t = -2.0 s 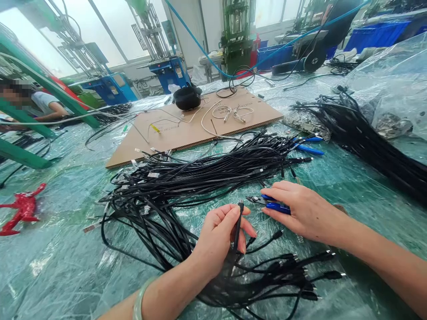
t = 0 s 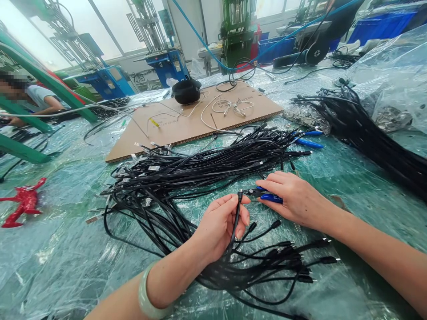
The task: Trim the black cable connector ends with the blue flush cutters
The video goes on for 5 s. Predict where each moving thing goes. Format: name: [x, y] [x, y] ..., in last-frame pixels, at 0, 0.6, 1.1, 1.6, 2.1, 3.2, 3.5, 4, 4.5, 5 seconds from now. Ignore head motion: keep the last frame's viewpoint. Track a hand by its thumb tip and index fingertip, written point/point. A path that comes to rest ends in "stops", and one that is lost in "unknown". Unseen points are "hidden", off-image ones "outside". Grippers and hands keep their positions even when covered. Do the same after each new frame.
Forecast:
left hand: [241, 195]/[250, 202] [241, 194]/[250, 202] [243, 194]/[250, 202] [240, 194]/[250, 202] [240, 194]/[250, 203] [242, 194]/[251, 203] [240, 194]/[251, 203] [242, 194]/[251, 204] [246, 195]/[251, 205] [251, 202]/[245, 205]

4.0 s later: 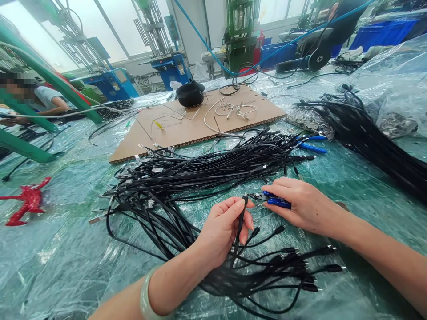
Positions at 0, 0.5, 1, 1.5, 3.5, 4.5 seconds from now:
left hand: [246, 198]/[255, 208] [250, 199]/[255, 209] [255, 206]/[249, 209] [248, 200]/[255, 203] [253, 209]/[262, 211] [255, 210]/[262, 212]

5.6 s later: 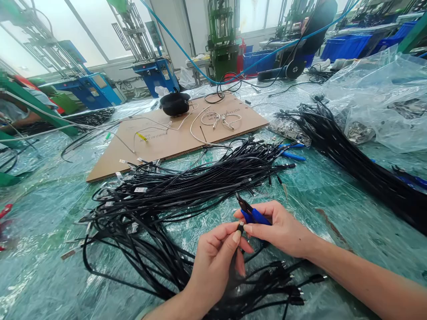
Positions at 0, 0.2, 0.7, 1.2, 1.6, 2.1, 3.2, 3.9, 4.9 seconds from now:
left hand: [244, 230]/[251, 232] [242, 231]/[250, 234] [240, 230]/[248, 235] [243, 231]/[249, 231] [242, 230]/[251, 231] [243, 230]/[252, 230] [242, 229]/[250, 230] [243, 230]/[251, 228] [236, 223]/[243, 223]
right hand: [244, 228]/[237, 225] [246, 230]/[237, 224] [244, 228]/[237, 226] [244, 228]/[237, 224] [245, 229]/[238, 224] [245, 227]/[237, 222] [244, 226]/[237, 221] [246, 229]/[238, 222] [243, 214]/[237, 217]

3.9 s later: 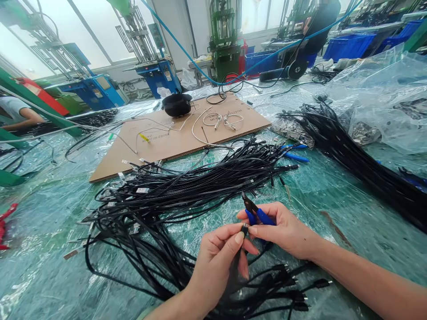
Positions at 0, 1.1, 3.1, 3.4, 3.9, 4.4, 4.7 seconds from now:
blue flush cutters: [256, 212] [254, 209] [287, 187] [294, 187] [304, 185] [298, 187] [277, 204]
black cable with connectors: hidden hidden hidden hidden [252, 189] [251, 197] [236, 221]
left hand: [245, 232]/[253, 230] [238, 224]/[246, 224] outside/[301, 269] outside/[313, 285] [250, 200]/[255, 200] [253, 201]/[256, 202] [245, 221]/[251, 218]
right hand: [248, 231]/[240, 224] [245, 216]/[240, 218] [278, 179]/[263, 179] [287, 174]/[270, 176] [295, 169]/[276, 174] [285, 178]/[273, 187] [264, 214]/[257, 205]

